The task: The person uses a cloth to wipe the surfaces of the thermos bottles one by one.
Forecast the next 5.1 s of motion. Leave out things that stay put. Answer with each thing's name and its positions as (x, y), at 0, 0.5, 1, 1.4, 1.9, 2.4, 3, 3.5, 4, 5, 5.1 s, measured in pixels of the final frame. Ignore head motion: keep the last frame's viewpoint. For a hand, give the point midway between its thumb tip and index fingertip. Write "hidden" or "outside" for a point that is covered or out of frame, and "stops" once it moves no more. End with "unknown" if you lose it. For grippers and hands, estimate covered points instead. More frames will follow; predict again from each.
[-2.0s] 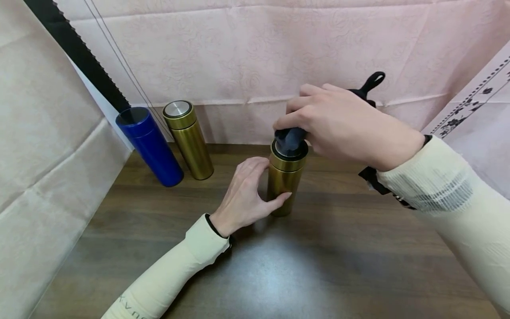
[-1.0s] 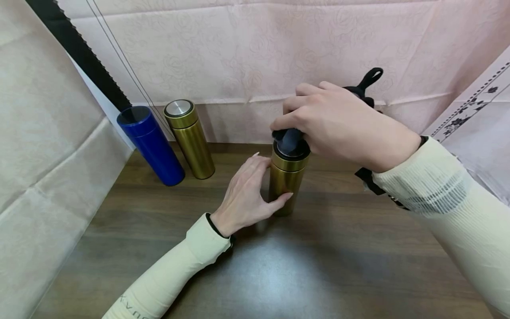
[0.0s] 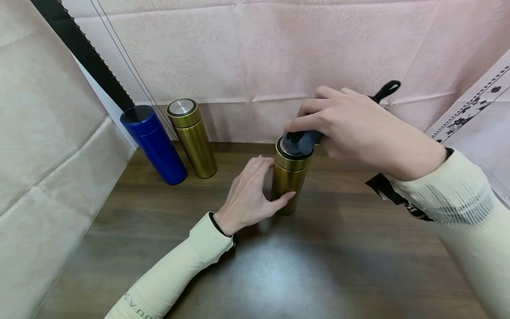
gold thermos bottle: (289, 179) (289, 178) (289, 178) (289, 178) (286, 176) (266, 153) (241, 135) (242, 136) (245, 138) stops
dark gray folded cloth: (305, 140) (353, 160) (338, 169) (336, 180) (327, 191) (325, 191) (320, 196) (308, 192) (299, 203) stops
left hand: (284, 179) (284, 179) (287, 180) (287, 180) (285, 177) (268, 158) (241, 140) (241, 141) (246, 141) (251, 145) (251, 144)
right hand: (301, 134) (340, 130) (327, 141) (330, 155) (322, 168) (322, 174) (308, 184) (301, 178) (289, 186) stops

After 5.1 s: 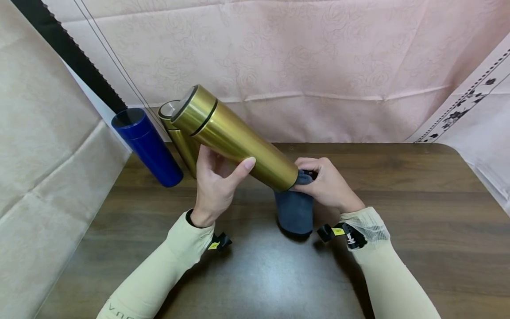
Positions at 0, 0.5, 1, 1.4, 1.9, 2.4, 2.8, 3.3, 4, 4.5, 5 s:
dark gray folded cloth: (295, 205) (310, 201) (301, 201) (307, 206) (308, 194) (297, 205) (312, 197) (297, 201) (309, 194) (297, 202) (313, 196)
right hand: (283, 184) (296, 185) (287, 181) (291, 192) (291, 175) (281, 191) (294, 181) (282, 181) (292, 177) (282, 184) (294, 179)

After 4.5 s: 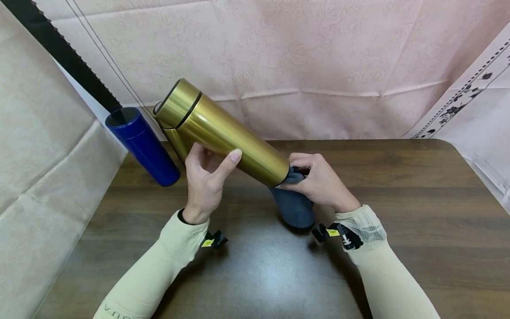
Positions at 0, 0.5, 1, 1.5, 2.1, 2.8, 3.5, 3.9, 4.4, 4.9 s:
gold thermos bottle: (226, 135) (226, 135) (228, 136) (227, 135) (226, 136) (225, 134) (252, 149) (269, 159) (303, 149) (349, 129)
dark gray folded cloth: (294, 200) (310, 194) (298, 193) (305, 199) (302, 190) (305, 197) (342, 167) (372, 164) (390, 168) (391, 178)
left hand: (232, 145) (230, 144) (232, 145) (232, 143) (231, 145) (230, 141) (256, 158) (272, 166) (300, 156) (343, 135)
right hand: (279, 183) (291, 177) (282, 173) (285, 184) (287, 169) (286, 180) (334, 142) (365, 141) (386, 145) (389, 153)

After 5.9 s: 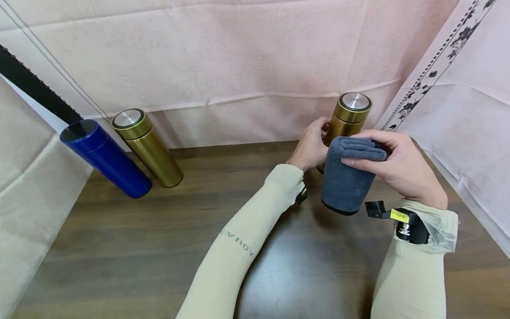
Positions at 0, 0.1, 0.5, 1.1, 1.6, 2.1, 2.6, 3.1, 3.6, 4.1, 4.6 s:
gold thermos bottle: (150, 150) (150, 150) (150, 150) (150, 150) (150, 150) (150, 150) (147, 148) (149, 148) (161, 150) (211, 172) (245, 188)
dark gray folded cloth: (350, 175) (349, 175) (348, 175) (346, 176) (339, 177) (335, 177) (337, 178) (337, 178) (335, 178) (331, 177) (317, 179)
left hand: (336, 133) (335, 134) (335, 136) (312, 133) (248, 129) (150, 116) (132, 120) (134, 126) (148, 127) (204, 150) (244, 170)
right hand: (344, 152) (343, 152) (344, 152) (343, 153) (335, 155) (328, 155) (330, 156) (329, 156) (327, 157) (320, 158) (304, 162)

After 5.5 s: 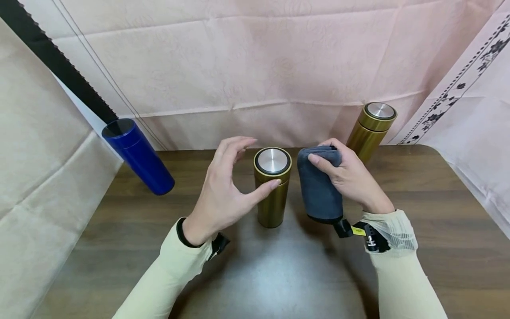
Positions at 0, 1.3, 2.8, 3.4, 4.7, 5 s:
dark gray folded cloth: (320, 184) (304, 189) (298, 206) (289, 203) (282, 216) (294, 202)
right hand: (312, 155) (301, 189) (297, 204) (274, 207) (279, 212) (273, 203)

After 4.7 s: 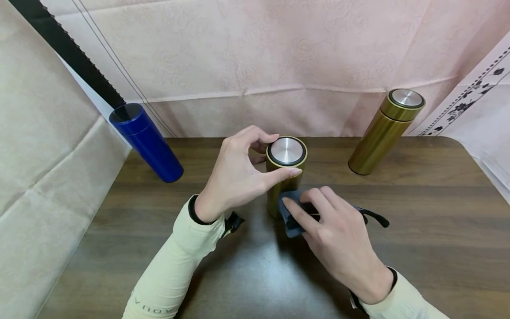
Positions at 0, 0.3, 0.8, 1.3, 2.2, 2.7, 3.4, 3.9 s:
dark gray folded cloth: (296, 211) (311, 198) (304, 210) (311, 227) (290, 206) (303, 208) (308, 234) (280, 230)
right hand: (293, 207) (288, 198) (265, 207) (268, 217) (281, 202) (260, 199) (265, 222) (284, 226)

